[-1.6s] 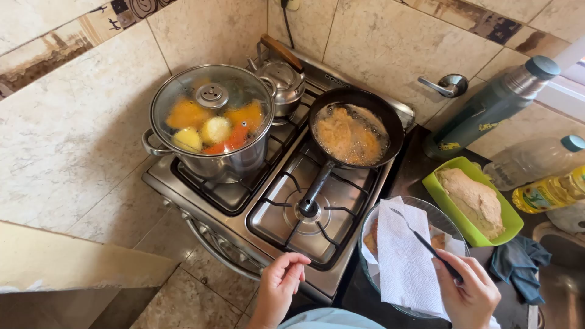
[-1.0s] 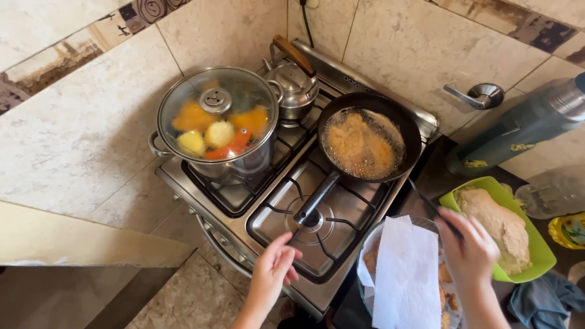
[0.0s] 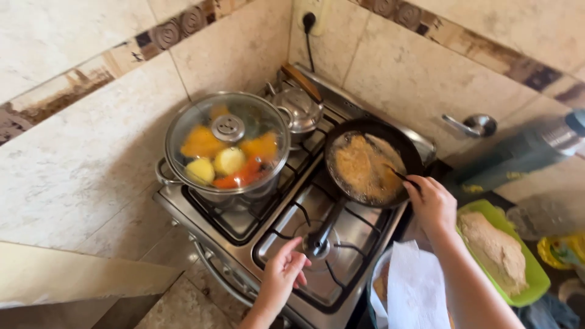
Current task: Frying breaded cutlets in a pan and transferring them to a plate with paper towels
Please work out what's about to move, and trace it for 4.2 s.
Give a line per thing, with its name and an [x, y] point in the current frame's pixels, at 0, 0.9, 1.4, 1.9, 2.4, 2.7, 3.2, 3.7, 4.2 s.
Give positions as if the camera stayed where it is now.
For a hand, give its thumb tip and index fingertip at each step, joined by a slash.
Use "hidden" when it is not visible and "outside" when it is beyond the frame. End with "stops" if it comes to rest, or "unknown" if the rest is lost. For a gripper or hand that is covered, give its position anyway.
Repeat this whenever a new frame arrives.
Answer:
black-handled fork: [400, 176] [386, 166] [410, 148] [411, 144] [369, 163] [374, 164] [375, 176] [417, 178] [421, 187]
large breaded cutlet: [356, 163] [356, 163] [368, 151] [367, 149] [355, 157] stops
left hand: [303, 257]/[301, 237] [309, 260]/[309, 236] [305, 263]/[303, 239] [302, 262]/[300, 238] [302, 263]/[300, 238] [302, 265]/[300, 240] [309, 268]/[306, 243] [307, 269]/[305, 245] [301, 279]/[301, 256]
right hand: [408, 184]/[409, 177] [403, 153]/[406, 156] [434, 140]/[435, 145] [436, 135]/[437, 140] [387, 157]/[389, 159] [390, 164]/[392, 162] [383, 169]/[387, 168] [441, 178]/[443, 182] [441, 207]/[435, 212]

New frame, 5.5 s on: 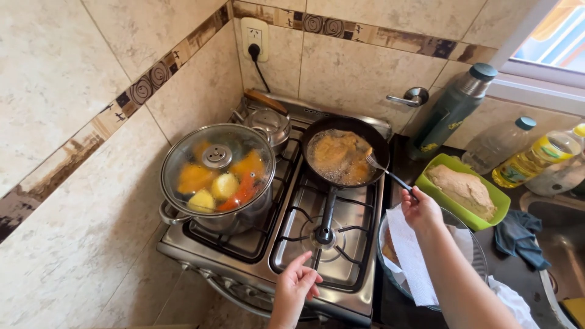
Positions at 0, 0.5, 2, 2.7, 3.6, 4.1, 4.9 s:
black-handled fork: [393, 176] [393, 179] [434, 244] [464, 235] [369, 163] [395, 150] [416, 141]
medium breaded cutlet: [358, 171] [358, 171] [358, 171] [358, 171] [363, 169] [362, 165] [385, 146]
small fried cutlet scrap: [369, 152] [370, 153] [396, 219] [410, 227] stops
left hand: [315, 271]/[312, 251] [317, 269]/[314, 251] [434, 321]/[435, 288] [436, 320]/[435, 290] [336, 247]/[320, 220] [336, 248]/[315, 221] [340, 253]/[314, 223]
right hand: [412, 187]/[409, 191] [413, 189]/[409, 193] [459, 253]/[455, 257] [489, 238]/[484, 242] [375, 152]/[375, 151] [415, 139]/[412, 142] [433, 139]/[432, 142]

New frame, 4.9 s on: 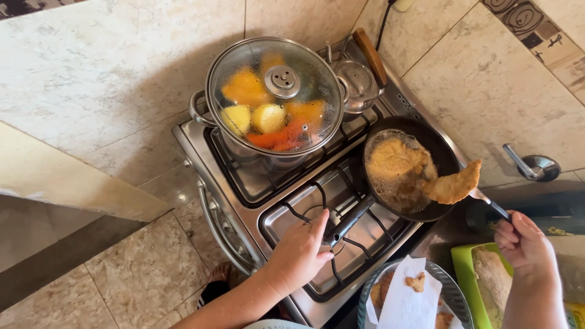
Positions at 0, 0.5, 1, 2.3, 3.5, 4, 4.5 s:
black-handled fork: [492, 205] [493, 206] [496, 210] [431, 196] [463, 190] [437, 170] [449, 177]
medium breaded cutlet: [453, 186] [455, 187] [456, 189] [411, 197] [430, 194] stops
left hand: [333, 256]/[328, 212] [333, 257]/[330, 213] [330, 261]/[327, 215] [324, 269]/[324, 223] [326, 266]/[324, 221] [317, 265]/[316, 221] [319, 266]/[317, 223]
right hand: [513, 217]/[509, 218] [514, 219]/[509, 219] [518, 223]/[511, 223] [439, 196]/[442, 195] [473, 195]/[474, 192] [443, 178]/[446, 174] [462, 179]/[466, 180]

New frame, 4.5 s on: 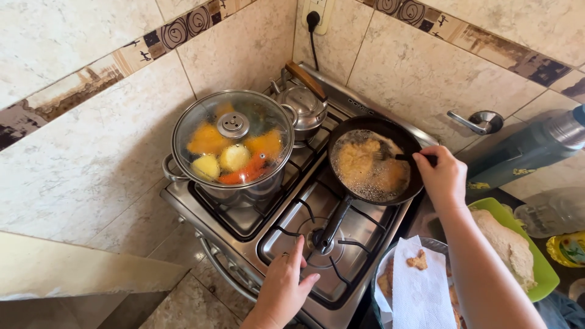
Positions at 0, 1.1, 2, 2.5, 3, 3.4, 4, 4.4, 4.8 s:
black-handled fork: [407, 157] [403, 168] [377, 150] [376, 159] [391, 165] [386, 163] [438, 181] [417, 209] [405, 222]
large breaded cutlet: [357, 158] [355, 163] [345, 146] [355, 156] [364, 169] stops
left hand: [318, 276]/[302, 237] [327, 264]/[317, 239] [326, 263]/[318, 237] [324, 264]/[315, 238] [324, 264]/[315, 237] [323, 267]/[313, 238] [318, 276]/[310, 245] [323, 291]/[321, 265] [330, 310]/[334, 289]
right hand: [417, 155]/[422, 155] [424, 163]/[420, 165] [396, 149]/[393, 148] [383, 159]/[384, 157] [395, 164]/[399, 161] [388, 165]/[392, 160] [443, 177]/[444, 173] [428, 231]/[428, 221] [411, 246]/[408, 236]

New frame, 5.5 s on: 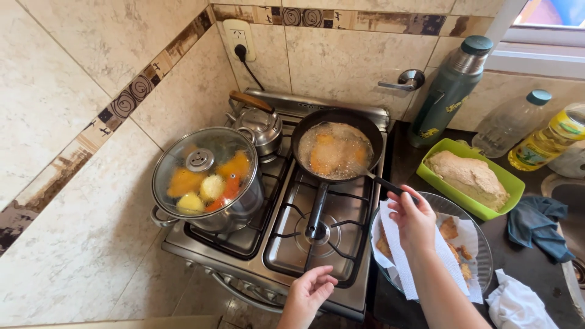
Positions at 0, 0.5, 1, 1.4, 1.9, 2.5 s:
black-handled fork: [384, 183] [387, 183] [385, 179] [414, 181] [459, 262] [446, 262]
left hand: [332, 284]/[332, 269] [330, 282]/[330, 267] [325, 273]/[326, 262] [308, 268]/[312, 277] [331, 271]/[316, 292] [331, 261]/[332, 288]
right hand: [403, 194]/[403, 188] [413, 197]/[411, 193] [410, 194]/[408, 189] [445, 200]/[441, 193] [514, 259]/[501, 261] [483, 264]/[479, 267]

